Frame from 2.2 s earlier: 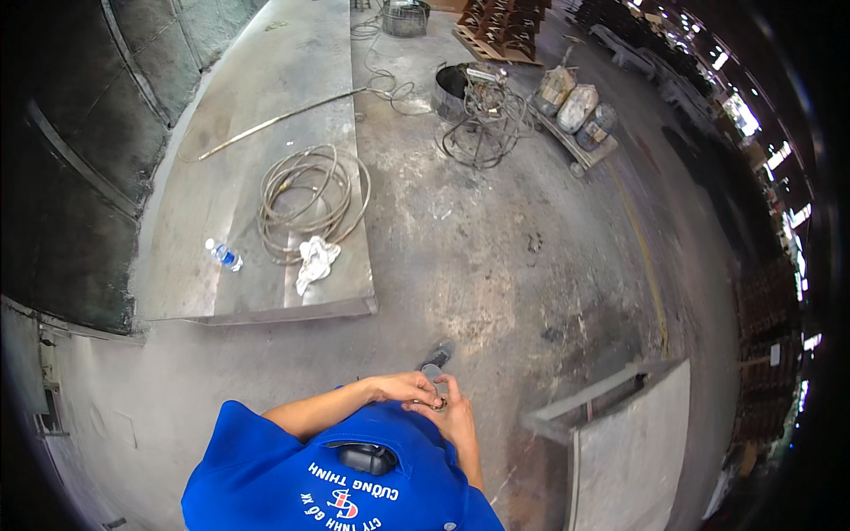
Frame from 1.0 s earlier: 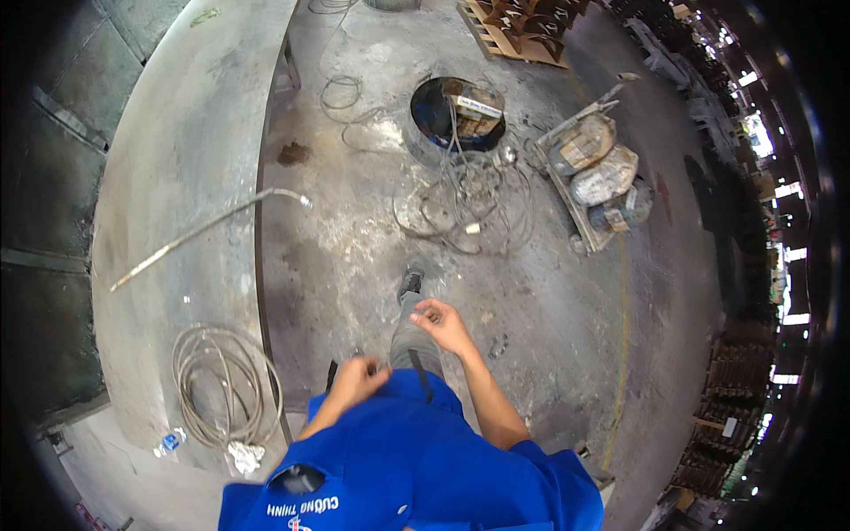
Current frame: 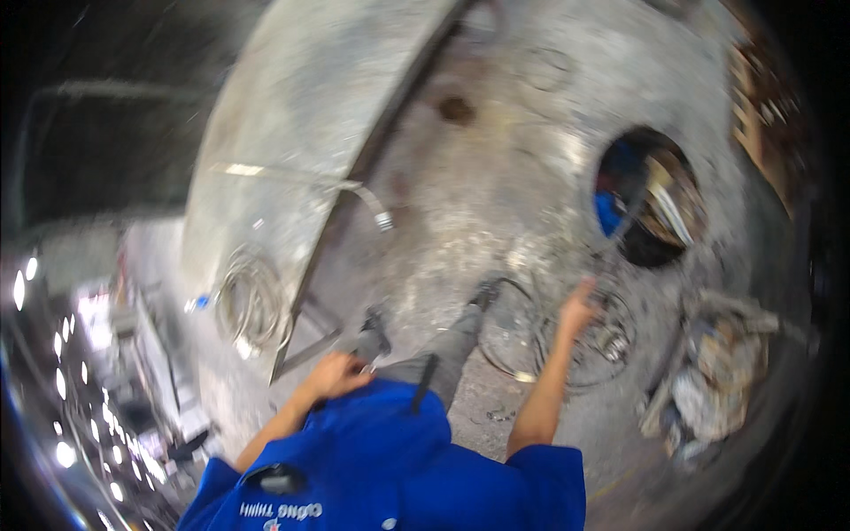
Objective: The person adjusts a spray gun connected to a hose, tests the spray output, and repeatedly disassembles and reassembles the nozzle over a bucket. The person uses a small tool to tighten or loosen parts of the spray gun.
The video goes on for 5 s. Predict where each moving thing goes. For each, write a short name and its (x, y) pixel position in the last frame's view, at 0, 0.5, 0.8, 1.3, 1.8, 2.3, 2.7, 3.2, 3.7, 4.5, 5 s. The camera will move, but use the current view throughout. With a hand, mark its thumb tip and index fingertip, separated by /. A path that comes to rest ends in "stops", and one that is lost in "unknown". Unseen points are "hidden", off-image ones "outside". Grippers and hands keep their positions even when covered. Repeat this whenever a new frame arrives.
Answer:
metal spray gun with hose: (588, 281) (661, 419) (507, 486) (346, 381) (250, 265) (256, 275) (255, 286) (264, 291) (264, 283) (269, 273) (252, 273)
small silver nozzle cap: (361, 369) (312, 279) (295, 273) (257, 258) (216, 242) (204, 272) (213, 285) (210, 291) (217, 280) (228, 262) (211, 269)
left hand: (372, 376)/(364, 372) (316, 278)/(316, 279) (310, 257)/(310, 259) (321, 280)/(327, 282) (216, 252)/(220, 233) (202, 281)/(212, 268) (209, 271)/(220, 290) (199, 281)/(217, 291) (204, 276)/(217, 271) (223, 262)/(237, 266) (201, 268)/(220, 275)
right hand: (584, 281)/(595, 298) (670, 436)/(671, 399) (477, 507)/(498, 461) (289, 406)/(329, 360) (197, 300)/(232, 252) (210, 308)/(233, 267) (209, 322)/(229, 275) (215, 324)/(232, 283) (220, 309)/(231, 275) (232, 301)/(240, 266) (214, 303)/(222, 272)

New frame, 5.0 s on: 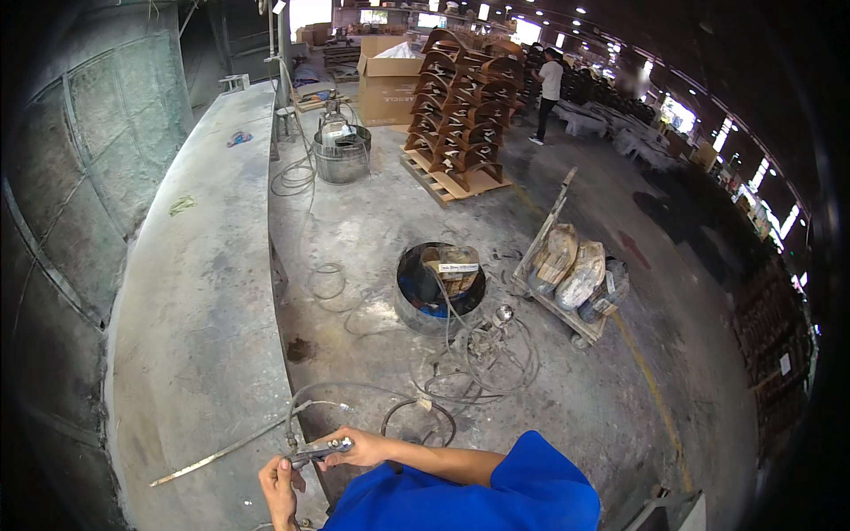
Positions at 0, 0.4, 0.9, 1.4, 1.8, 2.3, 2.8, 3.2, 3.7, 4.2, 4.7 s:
metal spray gun with hose: (320, 450) (323, 441) (326, 430) (326, 426) (314, 435) (316, 443) (319, 449) (319, 447) (307, 457) stops
small silver nozzle cap: (288, 462) (289, 451) (292, 446) (286, 447) (279, 444) (284, 452) (287, 462) (288, 462) hidden hidden hidden
left hand: (282, 460)/(296, 471) (289, 451)/(299, 459) (296, 451)/(288, 440) (293, 450)/(282, 433) (291, 454)/(281, 439) (298, 465)/(284, 446) (301, 476)/(288, 454) (302, 472)/(286, 457) (307, 480)/(286, 472) (297, 481)/(281, 472) (294, 472)/(286, 467)
right hand: (323, 465)/(303, 451) (324, 455)/(311, 448) (339, 442)/(319, 438) (341, 440)/(313, 432) (326, 448)/(312, 444) (324, 453)/(325, 458) (328, 459)/(327, 461) (327, 458)/(324, 458) (310, 467)/(303, 460) (302, 465)/(310, 467) (306, 469)/(308, 468)

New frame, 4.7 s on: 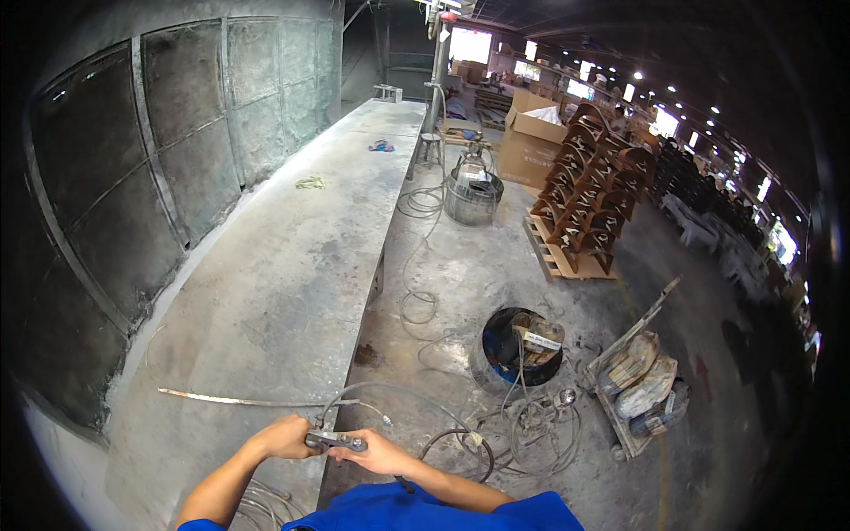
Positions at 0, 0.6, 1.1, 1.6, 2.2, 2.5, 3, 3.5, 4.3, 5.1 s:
metal spray gun with hose: (336, 441) (335, 425) (355, 400) (357, 319) (281, 46) (263, 86) (245, 120) (238, 149) (229, 189) (224, 242)
small silver nozzle cap: hidden hidden (317, 401) (310, 302) (243, 55) (237, 89) (221, 123) (220, 152) (211, 192) (209, 243)
left hand: (318, 448)/(312, 440) (310, 430)/(306, 419) (304, 404)/(303, 405) (320, 413)/(314, 403) (376, 107)/(365, 78) (361, 151)/(329, 117) (353, 180)/(327, 145) (337, 205)/(324, 174) (311, 241)/(297, 221) (277, 312)/(268, 293)
right hand: (333, 450)/(333, 450) (331, 430)/(334, 445) (359, 407)/(341, 417) (372, 321)/(347, 338) (365, 98)/(353, 91) (344, 116)/(332, 102) (303, 154)/(292, 146) (289, 177)/(285, 170) (264, 221)/(268, 204) (256, 290)/(257, 256)

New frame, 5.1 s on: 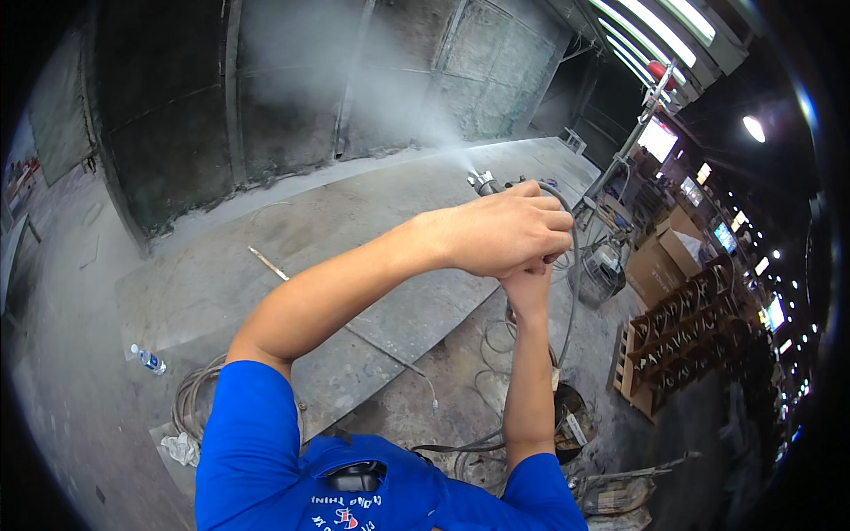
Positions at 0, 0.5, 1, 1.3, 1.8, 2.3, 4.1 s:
metal spray gun with hose: (494, 190) (430, 220) (399, 240) (396, 244) (398, 242) (390, 247) (391, 247)
small silver nozzle cap: (481, 181) (418, 210) (389, 230) (387, 235) (386, 233) (379, 237) (378, 239)
left hand: (540, 270)/(545, 254) (471, 299)/(478, 281) (434, 311)/(445, 294) (428, 315)/(440, 298) (431, 314)/(438, 298) (426, 312)/(426, 300) (424, 313)/(430, 298)
right hand: (494, 240)/(513, 219) (431, 272)/(442, 260) (399, 286)/(409, 276) (394, 286)/(404, 278) (394, 284)/(403, 266) (391, 285)/(399, 265) (391, 287)/(405, 276)

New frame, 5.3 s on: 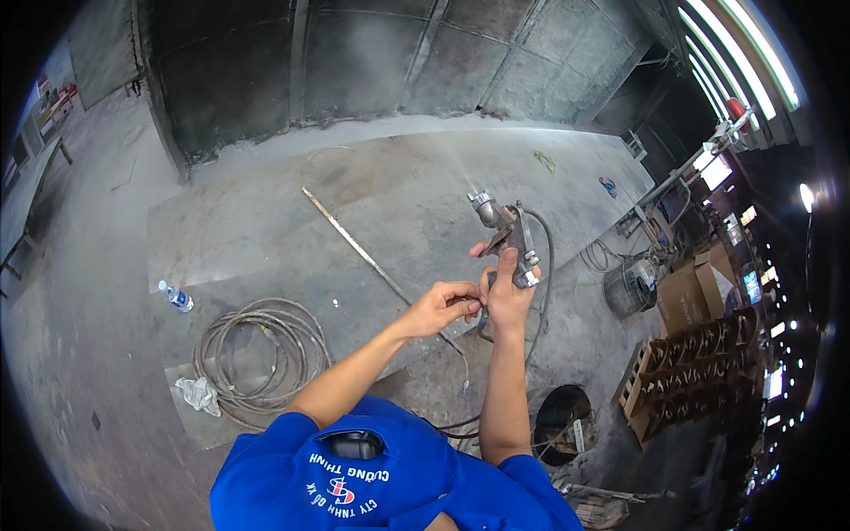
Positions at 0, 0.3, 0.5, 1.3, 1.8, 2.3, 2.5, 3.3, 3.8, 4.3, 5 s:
metal spray gun with hose: (510, 234) (486, 222) (479, 204) (465, 156) (462, 157) (458, 151) (446, 151) (563, 322) (587, 423) (589, 421) (592, 407)
small silver nozzle cap: (481, 200) (460, 186) (448, 168) (434, 126) (428, 128) (426, 123) (414, 123) (567, 306) hidden hidden hidden
left hand: (478, 311)/(482, 307) (457, 300)/(463, 290) (452, 292)/(460, 282) (442, 257)/(448, 240) (440, 257)/(440, 240) (428, 251)/(427, 234) (431, 250)/(430, 232) (374, 349)/(374, 352) (446, 365)/(442, 367) (517, 390)/(510, 390) (604, 371)/(600, 371)
right hand: (509, 245)/(502, 217) (481, 236)/(478, 211) (472, 215)/(472, 192) (466, 161)/(450, 190) (456, 161)/(442, 174) (446, 156)/(443, 152) (444, 154)/(445, 141) (558, 314)/(564, 315) (587, 418)/(586, 428) (588, 418)/(584, 427) (594, 402)/(583, 414)

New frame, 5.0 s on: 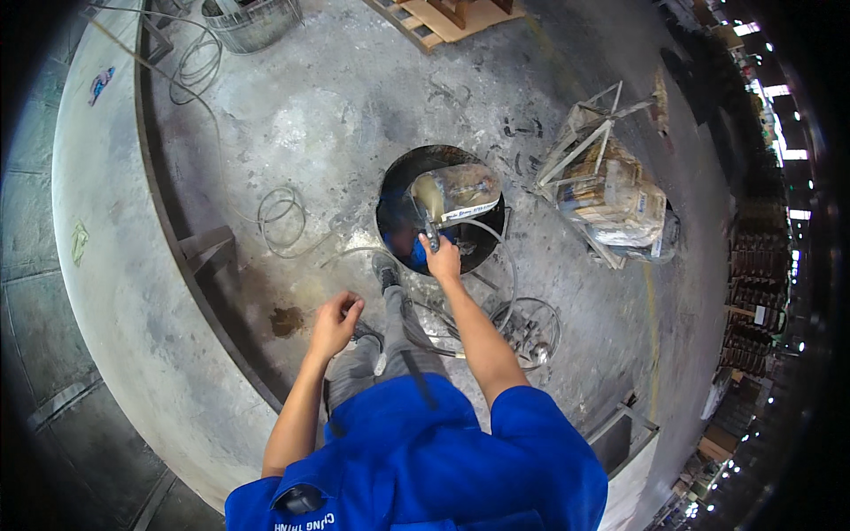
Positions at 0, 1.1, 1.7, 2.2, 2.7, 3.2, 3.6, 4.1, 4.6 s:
left hand: (363, 302)/(360, 302) (421, 221)/(415, 236) (421, 223)/(417, 236) (423, 230)/(417, 245) (422, 233)/(414, 245) (422, 235)/(415, 247) (424, 233)/(416, 244) (426, 234)/(418, 244) (429, 228)/(421, 237)

